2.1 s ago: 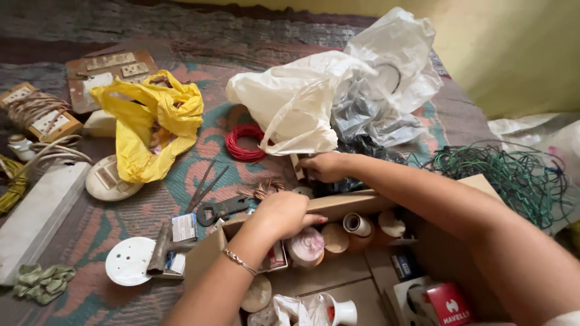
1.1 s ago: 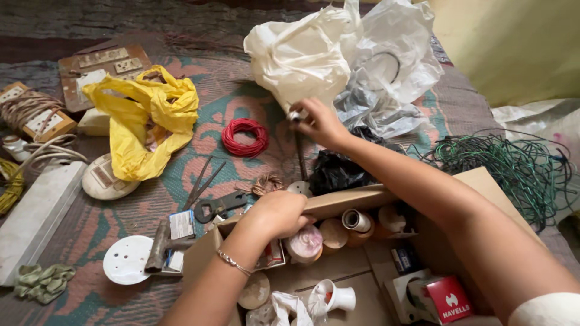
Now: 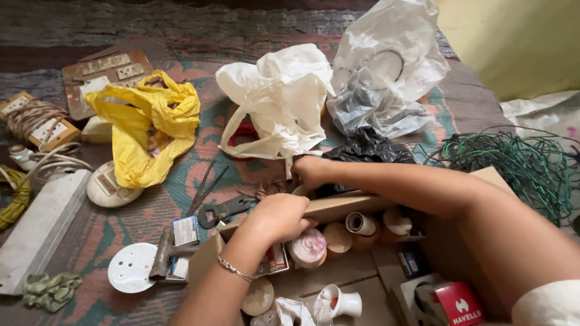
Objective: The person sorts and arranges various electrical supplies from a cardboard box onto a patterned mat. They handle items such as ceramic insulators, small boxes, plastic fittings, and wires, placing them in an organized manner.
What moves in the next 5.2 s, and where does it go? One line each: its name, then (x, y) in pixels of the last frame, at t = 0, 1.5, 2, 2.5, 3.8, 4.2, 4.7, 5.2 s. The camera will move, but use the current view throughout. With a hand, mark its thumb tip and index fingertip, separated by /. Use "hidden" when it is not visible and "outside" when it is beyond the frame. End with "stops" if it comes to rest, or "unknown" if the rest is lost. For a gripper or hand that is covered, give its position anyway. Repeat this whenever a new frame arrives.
small white round plate with holes: (301, 191) (363, 283) (330, 291) (301, 282) (370, 272) (369, 276) (376, 263) (372, 268)
left hand: (270, 152)/(277, 129) (265, 145)/(271, 126) (267, 148)/(267, 132) (260, 144)/(262, 131) (265, 140)/(261, 134) (271, 140)/(274, 133) (269, 142)/(262, 128) (293, 157)/(283, 144)
right hand: (302, 136)/(303, 124) (359, 199)/(393, 190) (377, 232)/(379, 220) (336, 237)/(346, 229) (364, 209)/(384, 202) (360, 213)/(379, 207) (367, 215)/(378, 207) (369, 205)/(392, 204)

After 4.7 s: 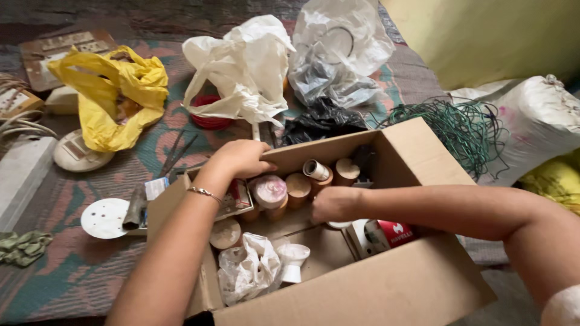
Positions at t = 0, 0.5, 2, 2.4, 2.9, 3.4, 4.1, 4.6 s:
white plastic bag: (243, 71) (243, 71) (221, 52) (227, 75) (213, 65) (203, 34) (172, 64) (183, 59)
orange ceramic insulator: (285, 85) (285, 85) (278, 62) (280, 97) (243, 75) (268, 76) (284, 72) (251, 109)
left hand: (236, 95)/(229, 75) (259, 115)/(249, 98) (180, 28)/outside (165, 61)/(155, 34) (187, 75)/(190, 55) (201, 53)/(184, 26) (184, 98)/(162, 75) (195, 85)/(168, 59)
right hand: (325, 167)/(332, 154) (322, 148)/(335, 134) (270, 42)/(294, 1) (276, 88)/(294, 63) (230, 58)/(244, 27) (253, 71)/(271, 34) (292, 40)/(290, 4) (239, 95)/(247, 71)

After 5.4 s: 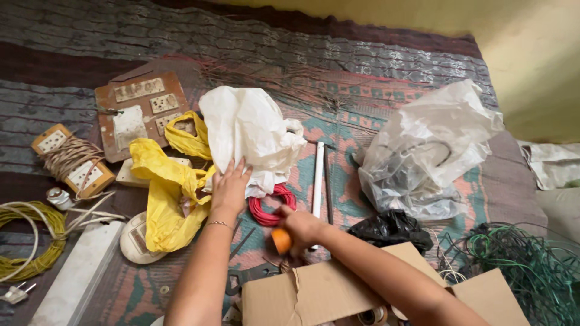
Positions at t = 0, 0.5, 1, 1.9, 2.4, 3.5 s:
white plastic bag: (249, 134) (253, 133) (253, 142) (249, 230) stops
orange ceramic insulator: (283, 240) (290, 201) (290, 194) (333, 325) outside outside
red wire coil: (272, 205) (263, 170) (254, 175) (248, 258) stops
cardboard box: (362, 299) (362, 299) (362, 299) outside outside outside
left hand: (248, 151)/(227, 141) (255, 166)/(239, 159) (249, 157)/(218, 146) (263, 252)/(259, 288) (258, 304)/outside (235, 319)/outside
right hand: (269, 195)/(289, 179) (284, 154)/(303, 133) (277, 160)/(302, 141) (375, 244)/(393, 269) outside outside

